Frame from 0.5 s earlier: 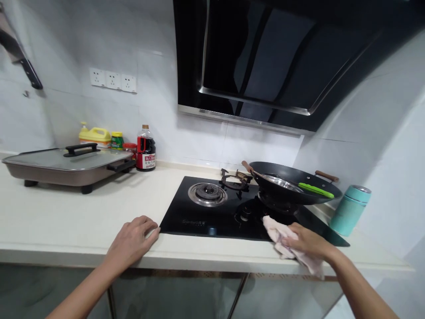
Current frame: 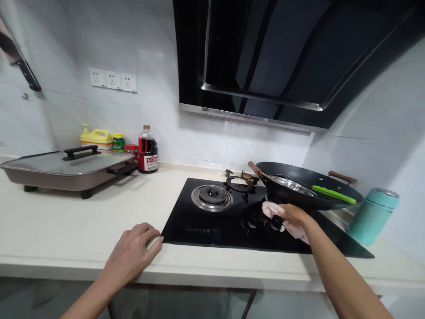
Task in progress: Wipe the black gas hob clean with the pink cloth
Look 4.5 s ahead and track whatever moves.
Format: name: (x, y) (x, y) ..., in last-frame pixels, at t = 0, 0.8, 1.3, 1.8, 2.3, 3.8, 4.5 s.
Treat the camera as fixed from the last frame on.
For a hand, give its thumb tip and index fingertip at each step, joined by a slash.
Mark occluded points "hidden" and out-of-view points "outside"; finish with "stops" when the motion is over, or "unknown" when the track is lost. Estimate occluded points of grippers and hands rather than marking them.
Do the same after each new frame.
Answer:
pink cloth: (279, 216) (257, 213) (253, 206) (227, 212) (190, 225) (293, 242) (323, 244)
left hand: (160, 238)/(160, 240) (160, 238)/(159, 240) (161, 240)/(160, 241) (159, 239)/(160, 241) (157, 237)/(157, 242) (152, 232)/(153, 236) (156, 232)/(155, 236)
right hand: (274, 216)/(274, 214) (262, 224)/(254, 210) (256, 213)/(252, 203) (230, 222)/(222, 209) (191, 239)/(192, 222) (292, 250)/(290, 239) (341, 241)/(333, 238)

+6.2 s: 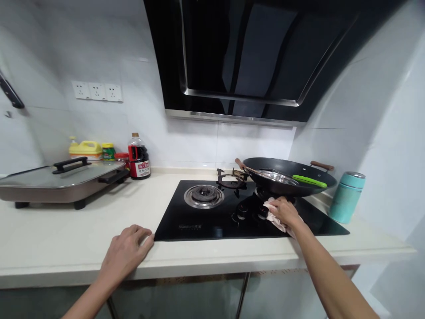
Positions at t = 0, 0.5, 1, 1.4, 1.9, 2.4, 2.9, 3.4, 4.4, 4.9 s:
pink cloth: (276, 215) (268, 209) (276, 204) (266, 200) (249, 204) (257, 219) (262, 229) (238, 227) (283, 221) (280, 219)
right hand: (270, 207)/(267, 206) (257, 197)/(253, 200) (245, 202)/(250, 202) (247, 205)/(248, 210) (251, 223)/(251, 228) (265, 243)/(259, 243) (260, 229)/(261, 215) (240, 243)/(235, 231) (292, 226)/(284, 222) (280, 218)/(273, 216)

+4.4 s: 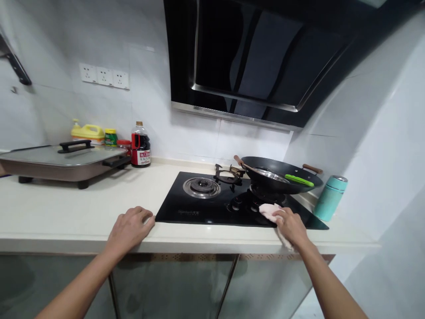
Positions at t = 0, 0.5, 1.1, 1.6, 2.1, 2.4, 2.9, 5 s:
pink cloth: (272, 214) (270, 214) (306, 235) (195, 230) (174, 250) (179, 245) (220, 236) (149, 193)
left hand: (152, 218)/(152, 220) (151, 217)/(151, 221) (153, 217)/(153, 220) (154, 216)/(153, 220) (168, 223)/(173, 210) (181, 258)/(184, 222) (234, 267)/(235, 242) (156, 191)/(150, 183)
right hand: (280, 219)/(273, 216) (270, 212)/(264, 210) (308, 230)/(304, 228) (192, 241)/(191, 233) (174, 226)/(172, 213) (230, 213)/(225, 212) (252, 218)/(253, 216) unknown

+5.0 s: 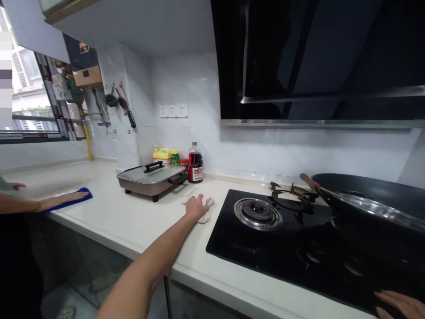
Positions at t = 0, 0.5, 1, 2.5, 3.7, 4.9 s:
pink cloth: (203, 208) (224, 205) (254, 244) (295, 232) (248, 235) (229, 244)
left hand: (209, 207)/(203, 197) (228, 204)/(224, 195) (254, 270)/(259, 244) (306, 236)/(304, 230) (252, 238)/(251, 230) (205, 235)/(207, 235)

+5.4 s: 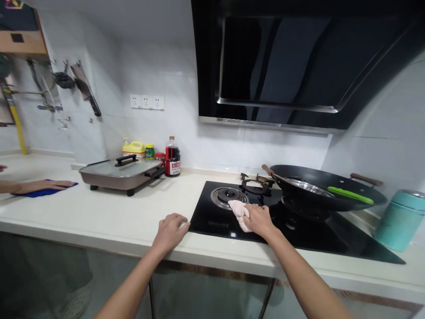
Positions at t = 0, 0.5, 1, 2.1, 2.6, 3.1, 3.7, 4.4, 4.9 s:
pink cloth: (240, 214) (296, 242) (298, 217) (271, 211) (272, 212) (257, 201) (234, 217) (318, 230) (282, 211)
right hand: (247, 216)/(245, 211) (306, 247)/(297, 237) (303, 216)/(302, 212) (271, 213)/(272, 213) (284, 224)/(272, 216) (260, 207)/(255, 199) (243, 231)/(237, 224) (327, 232)/(327, 231) (285, 209)/(282, 208)

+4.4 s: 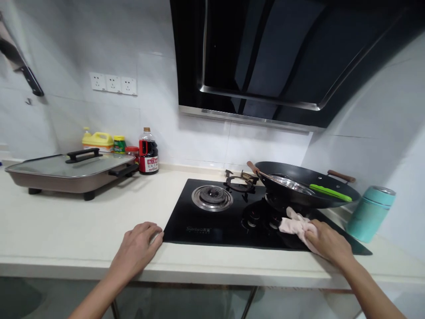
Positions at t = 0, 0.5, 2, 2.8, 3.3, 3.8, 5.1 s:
pink cloth: (299, 228) (266, 210) (223, 206) (211, 229) (239, 239) (173, 223) (282, 215)
left hand: (161, 233)/(162, 235) (160, 233)/(162, 235) (160, 234)/(162, 236) (158, 234)/(160, 236) (160, 231)/(162, 234) (155, 225)/(159, 222) (160, 227)/(158, 234)
right hand: (308, 230)/(307, 228) (269, 207)/(266, 206) (217, 219)/(217, 215) (211, 240)/(213, 228) (237, 245)/(239, 235) (168, 225)/(175, 217) (283, 210)/(285, 208)

